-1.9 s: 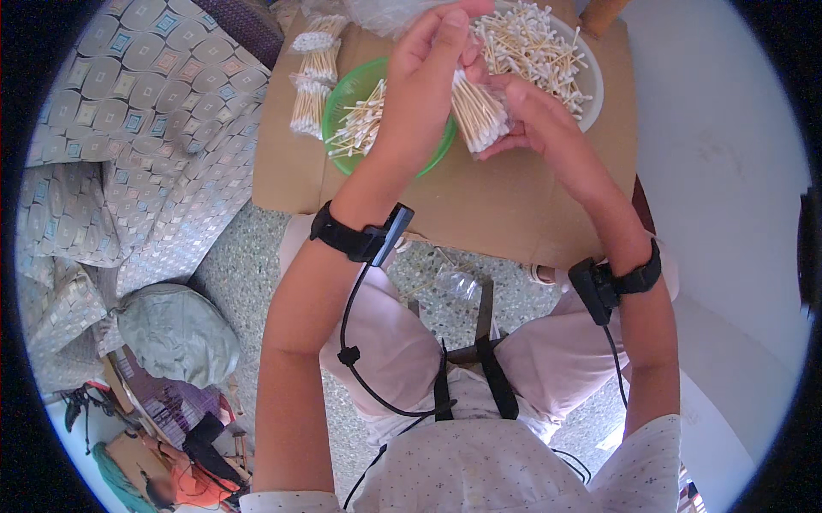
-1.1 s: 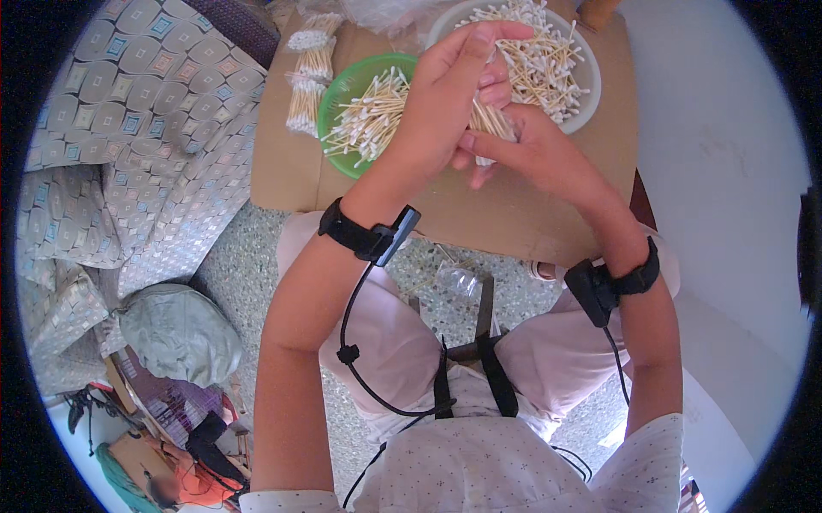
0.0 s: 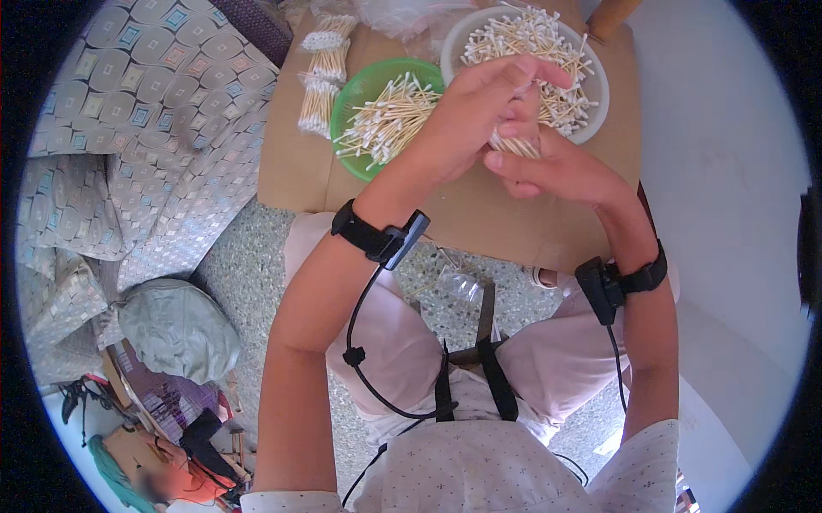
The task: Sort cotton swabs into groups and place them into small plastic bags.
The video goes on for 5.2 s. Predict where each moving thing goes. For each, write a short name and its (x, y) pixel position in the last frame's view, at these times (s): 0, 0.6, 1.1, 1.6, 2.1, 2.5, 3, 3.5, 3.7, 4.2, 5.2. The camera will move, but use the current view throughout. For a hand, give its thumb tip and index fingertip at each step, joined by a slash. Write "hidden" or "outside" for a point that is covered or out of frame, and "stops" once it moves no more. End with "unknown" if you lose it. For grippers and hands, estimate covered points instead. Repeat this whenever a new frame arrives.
small plastic bag of cotton swabs: (516, 133) (513, 136) (536, 110) (524, 119) (527, 121) (532, 112) (440, 87) (419, 125) (431, 133) stops
small plastic bag of cotton swabs: (319, 105) (319, 105) (319, 105) (319, 105) (319, 105) (319, 105) (319, 105) (319, 105) (321, 104) (325, 102) (367, 19)
left hand: (534, 64)/(559, 86) (533, 70)/(552, 94) (528, 65)/(577, 94) (564, 138)/(548, 148) (568, 148)/(571, 127) (571, 130)/(573, 144) (428, 20)/(462, 30) (456, 81)/(455, 70) (392, 39)/(381, 28) (333, 109)/(313, 97) outside/(394, 3)
right hand: (484, 158)/(493, 169) (490, 169)/(519, 191) (515, 123)/(524, 157) (504, 172)/(512, 177) (511, 171)/(514, 171) (506, 150)/(511, 156) (552, 86)/(497, 83) (579, 57)/(570, 47) (564, 64)/(553, 52) (563, 65)/(552, 58) (546, 78)/(539, 71)

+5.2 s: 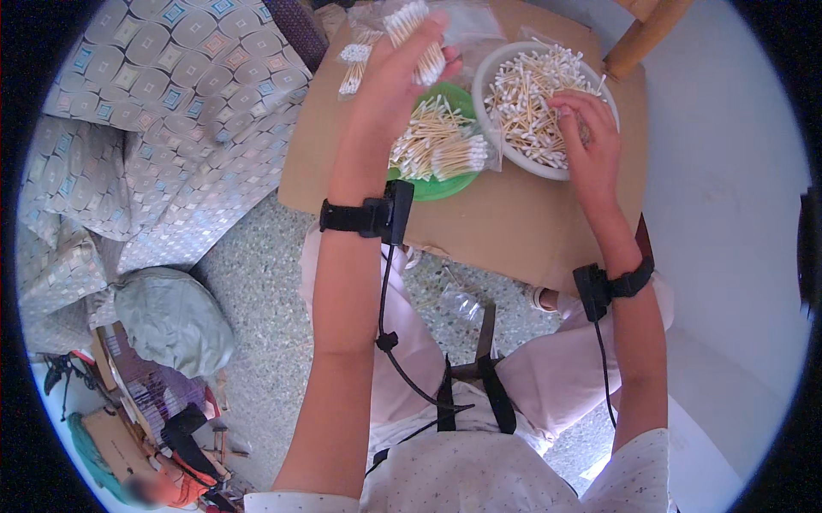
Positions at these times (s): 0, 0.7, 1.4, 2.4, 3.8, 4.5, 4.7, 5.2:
small plastic bag of cotton swabs: (415, 42) (485, 75) (568, 156) (574, 169) (606, 166) (605, 180) stops
left hand: (428, 23)/(432, 28) (513, 86)/(505, 80) (562, 172)/(568, 131) (570, 192)/(564, 157) (597, 214)/(577, 146) (601, 224)/(575, 163) (601, 224)/(577, 165) (600, 225)/(580, 171)
right hand: (563, 112)/(557, 105) (556, 115)/(552, 104) (534, 174)/(541, 91) (596, 149)/(549, 134) (656, 117)/(632, 137) (636, 114)/(631, 150) (630, 115)/(631, 154) (634, 118)/(634, 158)

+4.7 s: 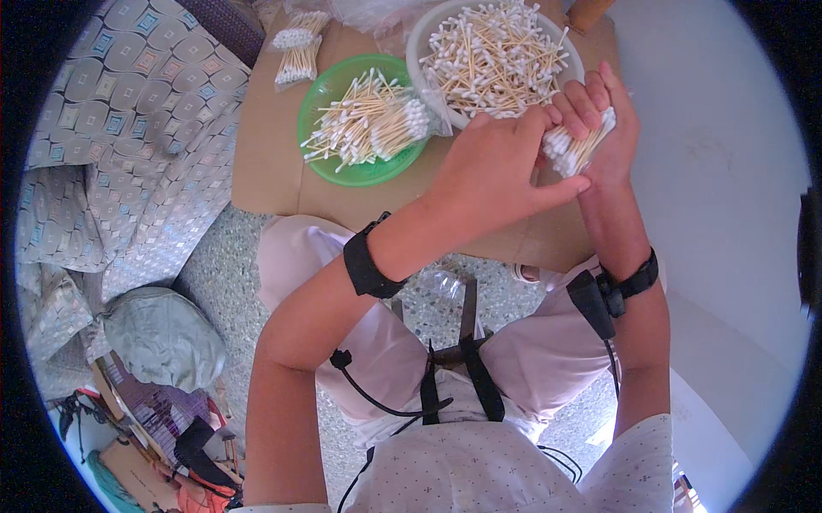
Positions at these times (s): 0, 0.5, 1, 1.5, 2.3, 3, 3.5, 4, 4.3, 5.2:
small plastic bag of cotton swabs: (578, 140) (581, 142) (581, 139) (595, 140) (605, 136) (606, 122) (608, 124) (591, 124) (623, 110) (590, 126)
left hand: (579, 191)/(545, 126) (577, 192)/(550, 133) (577, 187)/(549, 132) (580, 181)/(553, 130) (552, 140)/(541, 126) (541, 159)/(528, 151) (543, 133)/(533, 122) (539, 147)/(528, 136) (541, 160)/(532, 147) (540, 146)/(530, 134)
right hand: (602, 67)/(608, 110) (607, 70)/(610, 114) (612, 69)/(604, 107) (627, 69)/(626, 109) (630, 63)/(640, 108) (638, 64)/(641, 95) (636, 60)/(644, 100) (618, 57)/(624, 92) (652, 65)/(652, 89) (613, 59)/(621, 94)

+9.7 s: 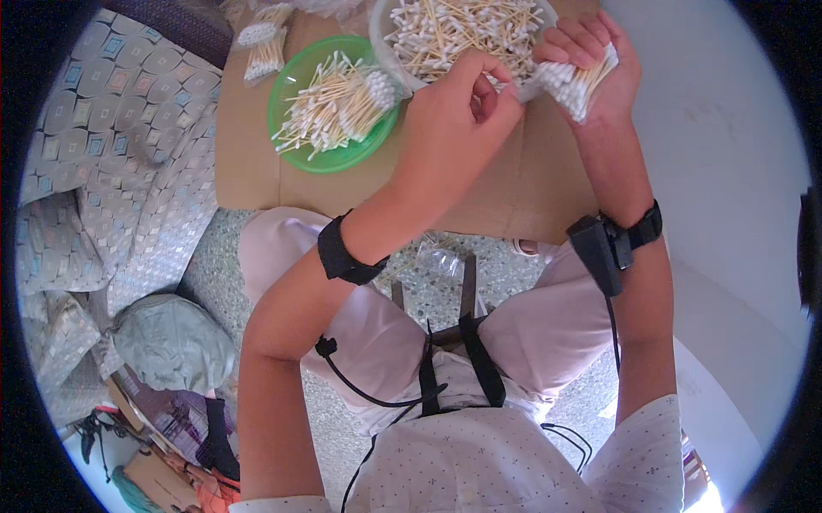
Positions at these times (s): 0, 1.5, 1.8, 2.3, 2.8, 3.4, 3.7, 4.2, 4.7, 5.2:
small plastic bag of cotton swabs: (578, 81) (576, 79) (576, 82) (572, 83) (569, 84) (570, 84) (571, 84) (574, 76) (571, 78) (558, 43)
left hand: (514, 97)/(503, 89) (530, 146)/(521, 139) (507, 91)/(497, 88) (520, 110)/(509, 110) (520, 110)/(507, 117) (522, 119)/(502, 124) (524, 127)/(505, 128) (549, 171)/(539, 164) (525, 79)/(508, 79) (509, 69)/(492, 53)
right hand: (605, 15)/(612, 50) (603, 15)/(611, 55) (601, 16)/(610, 52) (597, 14)/(606, 51) (591, 14)/(600, 50) (593, 15)/(603, 51) (595, 18)/(605, 53) (604, 16)/(608, 47) (599, 7)/(607, 48) outside

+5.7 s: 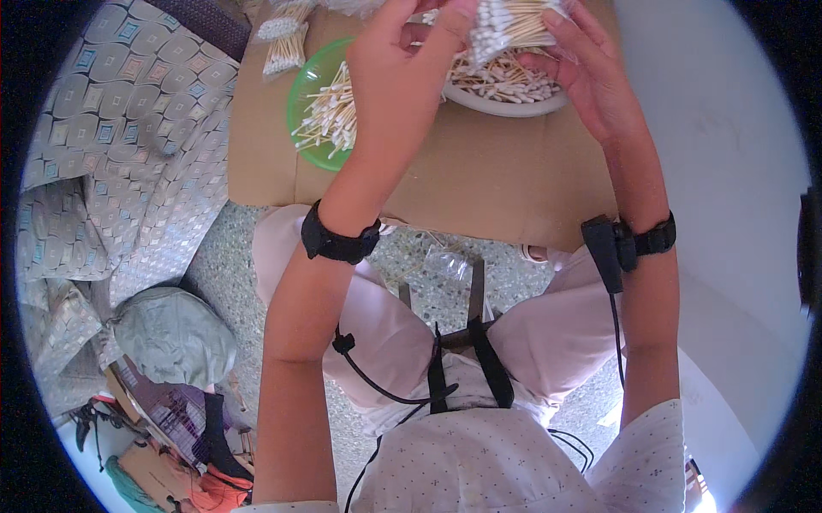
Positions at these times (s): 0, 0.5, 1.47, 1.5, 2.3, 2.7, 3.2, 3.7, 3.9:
left hand: (456, 3)/outside outside (486, 23)/outside (485, 23)/outside (446, 13)/(438, 7) (451, 13)/(448, 9) (484, 24)/(463, 5) (497, 32)/(464, 1) (534, 44)/outside
right hand: (550, 13)/outside (558, 17)/outside (582, 10)/outside (588, 7)/outside (561, 9)/outside (557, 12)/(518, 8) (550, 13)/(519, 7) (541, 20)/(514, 4) (562, 12)/(529, 0)

